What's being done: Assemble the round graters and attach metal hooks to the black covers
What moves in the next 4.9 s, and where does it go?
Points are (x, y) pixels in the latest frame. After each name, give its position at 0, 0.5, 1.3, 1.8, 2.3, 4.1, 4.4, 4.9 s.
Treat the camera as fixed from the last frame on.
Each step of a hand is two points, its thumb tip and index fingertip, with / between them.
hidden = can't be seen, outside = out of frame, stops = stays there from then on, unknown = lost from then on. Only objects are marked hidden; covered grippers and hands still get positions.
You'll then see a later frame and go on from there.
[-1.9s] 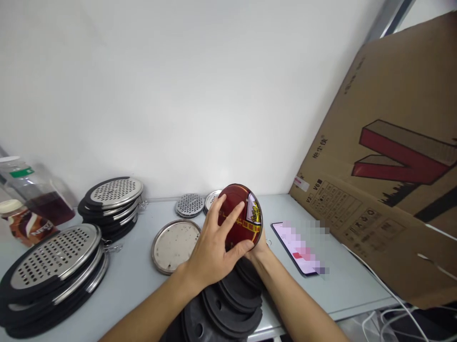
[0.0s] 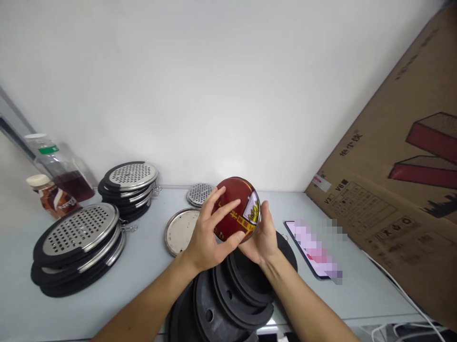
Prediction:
round metal tray with red printed back: (237, 209) (239, 205) (234, 218) (235, 219) (233, 220) (227, 218) (233, 220) (233, 214)
perforated steel grater lid: hidden (252, 203) (249, 216) (252, 217) (251, 218) (235, 216) (251, 214) hidden
left hand: (239, 232)/(240, 201) (238, 223)/(238, 208) (244, 236)/(237, 209) (241, 240)/(235, 209) (241, 239)/(234, 207) (228, 219)/(227, 194) (244, 246)/(234, 199) (242, 239)/(233, 197)
right hand: (263, 199)/(234, 193) (255, 212)/(248, 189) (242, 232)/(245, 185) (249, 225)/(246, 187) (250, 225)/(247, 187) unknown

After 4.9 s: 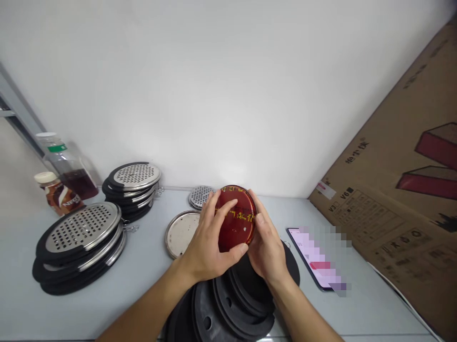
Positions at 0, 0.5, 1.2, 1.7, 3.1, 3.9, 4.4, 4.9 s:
round metal tray with red printed back: (235, 219) (230, 218) (226, 217) (226, 219) (188, 198) (193, 214) (214, 220) (227, 233)
perforated steel grater lid: hidden hidden (245, 202) (244, 203) (215, 206) (238, 199) (236, 194) (236, 194)
white perforated disc: hidden hidden hidden hidden (185, 198) (193, 213) (214, 219) (226, 231)
left hand: (243, 245)/(236, 202) (241, 240)/(233, 203) (236, 235)/(225, 207) (235, 233)/(224, 208) (172, 186)/(199, 182) (189, 198)/(189, 190) (206, 201)/(204, 189) (212, 211)/(211, 202)
right hand: (257, 212)/(251, 191) (254, 212)/(251, 192) (252, 211)/(246, 193) (252, 210)/(248, 193) (211, 236)/(214, 202) (248, 198)/(251, 194) (239, 205)/(235, 193) (246, 204)/(237, 195)

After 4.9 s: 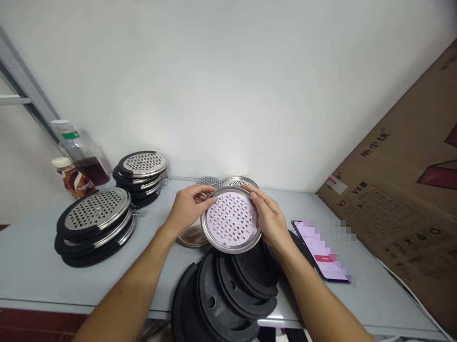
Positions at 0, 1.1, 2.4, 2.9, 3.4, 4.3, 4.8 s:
round metal tray with red printed back: (231, 220) (232, 212) (232, 208) (233, 206) (232, 199) (224, 204) (215, 199)
white perforated disc: (231, 219) (231, 210) (233, 207) (233, 204) (232, 198) (223, 202) (214, 197)
left hand: (217, 198)/(216, 190) (237, 224)/(234, 193) (233, 224)/(235, 197) (233, 222)/(230, 190) (229, 214)/(231, 190) (201, 186)/(205, 182) (190, 184)/(195, 179)
right hand: (252, 193)/(243, 184) (253, 192)/(243, 192) (256, 193)/(246, 187) (256, 192)/(244, 188) (256, 191)/(248, 185) (248, 193)/(244, 183) (231, 208)/(229, 196)

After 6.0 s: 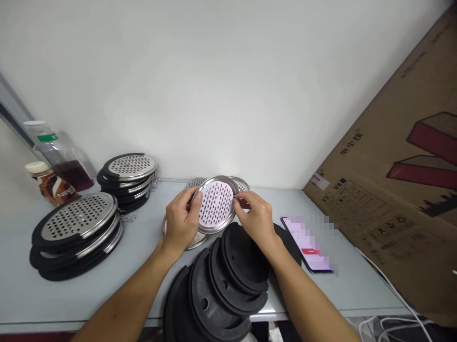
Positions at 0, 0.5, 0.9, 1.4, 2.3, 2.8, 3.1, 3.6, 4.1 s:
round metal tray with red printed back: (215, 205) (215, 206) (216, 205) (213, 201) (219, 204) (228, 191) (195, 221) (188, 226) (186, 225)
white perforated disc: (215, 204) (216, 204) (216, 203) (212, 201) (215, 200) (178, 179) (176, 181) (189, 189) (204, 185)
left hand: (201, 194)/(205, 190) (201, 194)/(205, 191) (200, 194)/(204, 190) (194, 187)/(199, 191) (222, 211)/(218, 192) (188, 185)/(180, 169) (187, 186)/(178, 173) (195, 193)/(189, 182) (207, 190)/(204, 183)
right hand: (237, 200)/(232, 200) (238, 200)/(231, 200) (237, 200)/(231, 201) (239, 191)/(235, 186) (234, 195)/(226, 199) (244, 187)/(241, 192) (215, 213)/(217, 198) (202, 239)/(203, 222) (221, 212)/(221, 204)

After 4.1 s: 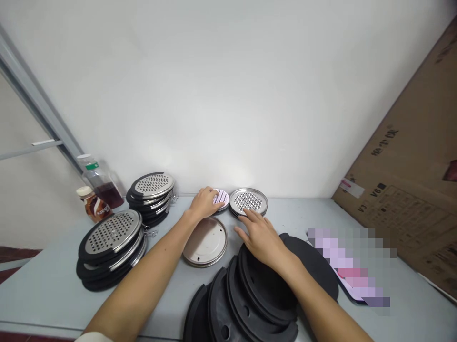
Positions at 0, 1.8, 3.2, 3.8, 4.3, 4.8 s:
round black cover: (309, 269) (307, 268) (230, 229) (216, 271) (207, 277) (215, 269)
small metal hook with clip: hidden hidden (254, 205) (235, 226) (229, 235) (229, 226)
right hand: (237, 227)/(237, 218) (290, 241)/(278, 230) (259, 211)/(253, 204) (243, 229)/(234, 222) (238, 238)/(228, 231) (238, 230)/(228, 222)

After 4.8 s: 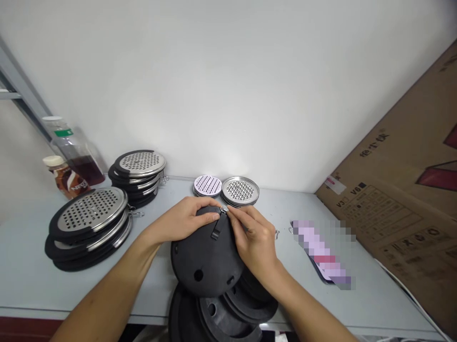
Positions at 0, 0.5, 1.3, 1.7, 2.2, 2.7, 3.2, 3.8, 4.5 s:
round black cover: (208, 252) (210, 250) (295, 202) (280, 198) stops
small metal hook with clip: (224, 210) (224, 207) (408, 188) (373, 181) (253, 192) (224, 211) (221, 213) (224, 216) (253, 200)
left hand: (221, 214)/(228, 209) (222, 215)/(224, 213) (310, 210)/(312, 212) (287, 216)/(286, 209) (252, 198)/(258, 196) (220, 209)/(221, 213) (221, 214)/(224, 213) (221, 219)/(227, 212) (235, 211)/(239, 207)
right hand: (234, 214)/(224, 207) (228, 210)/(227, 212) (416, 198)/(411, 199) (379, 188)/(374, 188) (261, 194)/(258, 192) (231, 217)/(226, 206) (229, 221)/(220, 213) (232, 222)/(221, 208) (257, 203)/(252, 201)

